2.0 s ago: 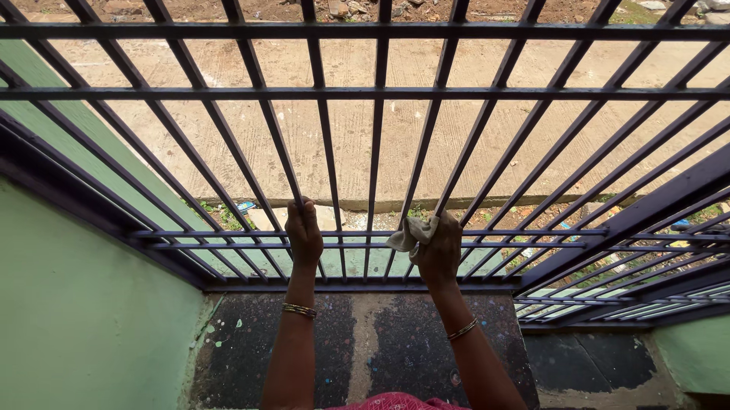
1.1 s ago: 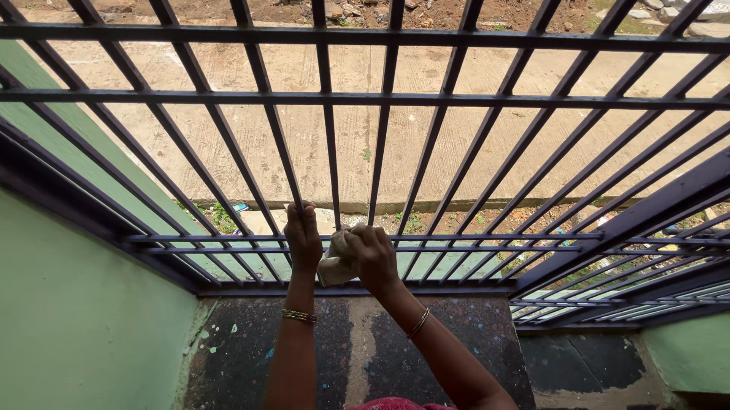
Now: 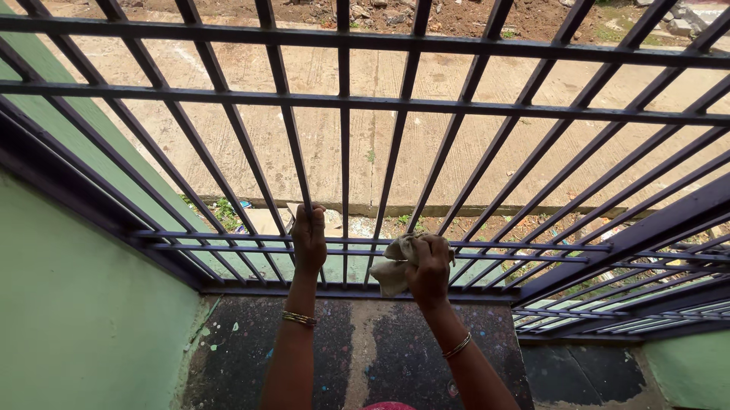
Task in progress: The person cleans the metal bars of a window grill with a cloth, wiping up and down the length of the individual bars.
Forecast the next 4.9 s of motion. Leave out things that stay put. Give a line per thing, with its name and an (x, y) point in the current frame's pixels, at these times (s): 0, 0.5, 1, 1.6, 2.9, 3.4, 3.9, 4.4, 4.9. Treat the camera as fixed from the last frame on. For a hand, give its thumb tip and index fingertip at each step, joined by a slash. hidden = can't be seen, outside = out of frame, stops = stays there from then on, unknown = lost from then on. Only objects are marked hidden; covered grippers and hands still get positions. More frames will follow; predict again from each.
pale grey cleaning cloth: (395, 266) (354, 240) (344, 224) (337, 186) (332, 221) (305, 128) (322, 178) (338, 159) (329, 218)
right hand: (413, 261)/(414, 241) (322, 247)/(321, 239) (334, 224)/(345, 205) (350, 140)/(339, 136) (338, 202)/(348, 194) (295, 115)/(349, 99) (328, 161)/(334, 155) (345, 131)/(336, 136) (340, 198)/(337, 201)

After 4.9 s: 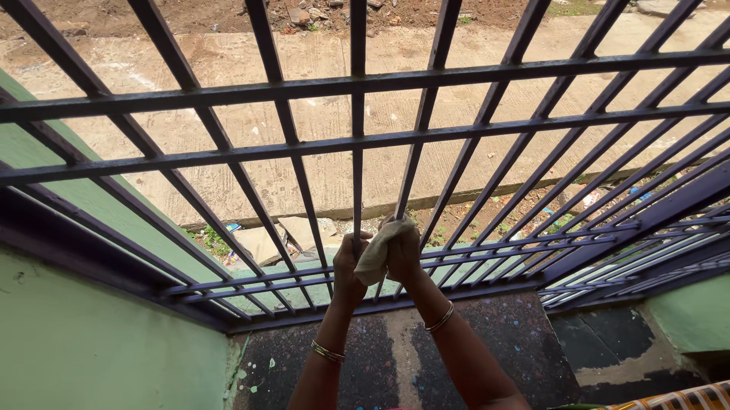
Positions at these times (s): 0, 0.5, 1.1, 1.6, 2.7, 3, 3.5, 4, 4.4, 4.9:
pale grey cleaning cloth: (379, 249) (384, 255) (392, 258) (443, 261) (427, 213) (425, 178) (416, 233) (426, 254) (414, 259) (391, 247)
left hand: (375, 247)/(369, 237) (368, 243)/(372, 239) (367, 243)/(368, 239) (369, 241)/(370, 238) (366, 245)/(365, 242) (369, 242)/(367, 239) (371, 243)/(370, 239) (371, 245)/(369, 241) (370, 244)/(370, 239) (355, 243)/(368, 238)
right hand: (387, 227)/(383, 230) (378, 257)/(392, 236) (404, 262)/(406, 250) (456, 254)/(460, 243) (434, 212)/(446, 192) (441, 157)/(441, 151) (415, 219)/(416, 221) (420, 263)/(433, 241) (384, 279)/(386, 263) (358, 252)/(367, 243)

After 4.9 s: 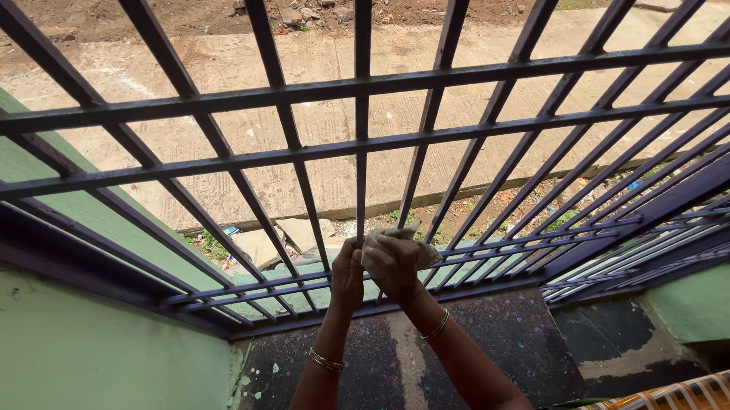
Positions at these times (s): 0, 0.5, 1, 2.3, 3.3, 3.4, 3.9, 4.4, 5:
pale grey cleaning cloth: (394, 252) (389, 249) (425, 178) (390, 286) (410, 278) (384, 278) (412, 267) (391, 280) (454, 260)
left hand: (356, 248)/(369, 242) (365, 249)/(370, 248) (366, 246)/(372, 245) (375, 256)/(371, 247) (348, 266)/(353, 251) (348, 265)/(353, 250) (359, 265)/(354, 248) (363, 273)/(346, 249) (409, 284)/(390, 261)
right hand: (359, 257)/(369, 249) (367, 247)/(408, 222) (431, 161)/(411, 156) (382, 289)/(403, 254) (404, 279)/(412, 265) (378, 281)/(388, 268) (406, 270)/(416, 258) (384, 275)/(398, 272) (451, 255)/(465, 247)

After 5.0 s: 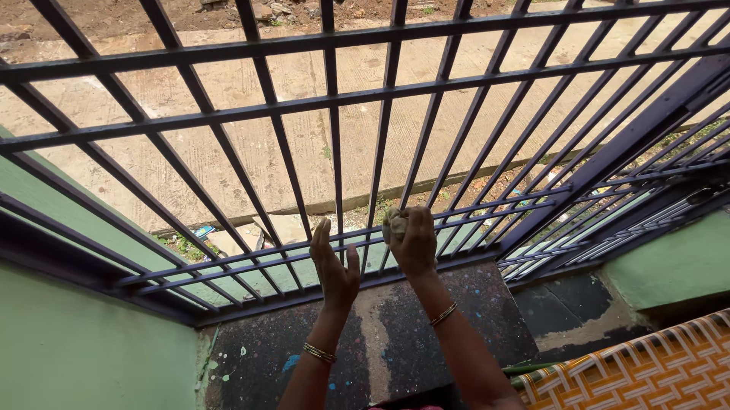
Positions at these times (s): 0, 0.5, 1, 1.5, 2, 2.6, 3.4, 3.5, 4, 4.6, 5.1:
pale grey cleaning cloth: (396, 224) (404, 236) (383, 236) (414, 227) (397, 234) (356, 227) (373, 153) (373, 161) (369, 214) (362, 221) (358, 231)
left hand: (352, 246)/(331, 225) (344, 225)/(341, 222) (364, 221)/(349, 211) (357, 218)/(348, 209) (356, 225)/(338, 206) (349, 229)/(344, 211) (348, 226)/(337, 205) (349, 226)/(338, 205) (353, 224)/(341, 205) (348, 223)/(339, 203) (344, 223)/(338, 205)
right hand: (393, 220)/(405, 212) (400, 238)/(399, 224) (378, 237)/(382, 227) (415, 237)/(411, 224) (391, 241)/(394, 226) (350, 241)/(350, 230) (366, 143)/(370, 124) (367, 156)/(369, 152) (362, 223)/(376, 195) (350, 242)/(356, 221) (365, 241)/(362, 229)

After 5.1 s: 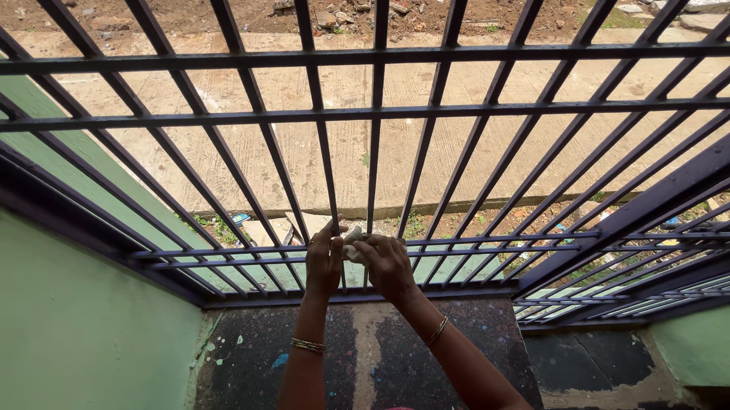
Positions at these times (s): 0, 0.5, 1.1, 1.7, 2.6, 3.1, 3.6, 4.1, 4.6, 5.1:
pale grey cleaning cloth: (354, 245) (377, 250) (410, 246) (367, 227) (364, 227) (354, 240) (378, 250) (368, 255) (353, 241) (396, 248)
right hand: (359, 256)/(358, 243) (346, 256)/(341, 240) (412, 257)/(412, 240) (366, 226)/(381, 211) (359, 222)/(367, 212) (352, 249)/(359, 234) (387, 252)/(375, 242) (365, 261)/(379, 232) (339, 256)/(342, 243) (394, 256)/(401, 241)

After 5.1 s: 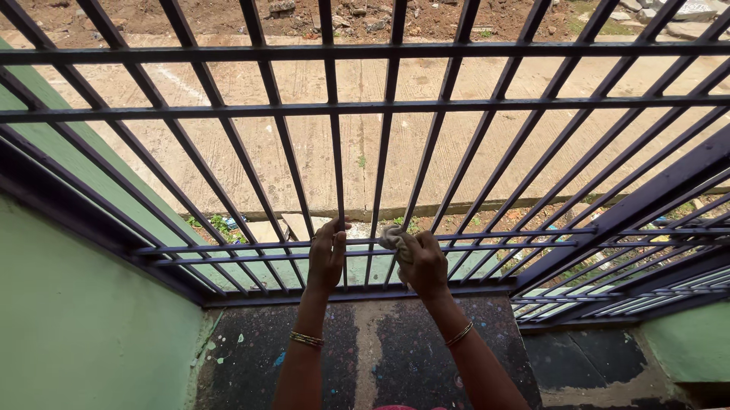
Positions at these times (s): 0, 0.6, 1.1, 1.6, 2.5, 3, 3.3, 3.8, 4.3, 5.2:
pale grey cleaning cloth: (397, 243) (451, 247) (469, 234) (472, 207) (500, 173) (477, 225) (471, 166) (468, 154) (445, 217) (470, 170)
left hand: (342, 230)/(345, 218) (350, 229)/(349, 217) (415, 297)/(429, 285) unknown
right hand: (395, 250)/(402, 236) (446, 241)/(461, 232) (468, 227)/(481, 221) (460, 205)/(467, 197) (490, 163)/(484, 164) (475, 223)/(486, 210) (454, 159)/(458, 152) (456, 145)/(453, 154) (432, 206)/(430, 208) (451, 160)/(448, 171)

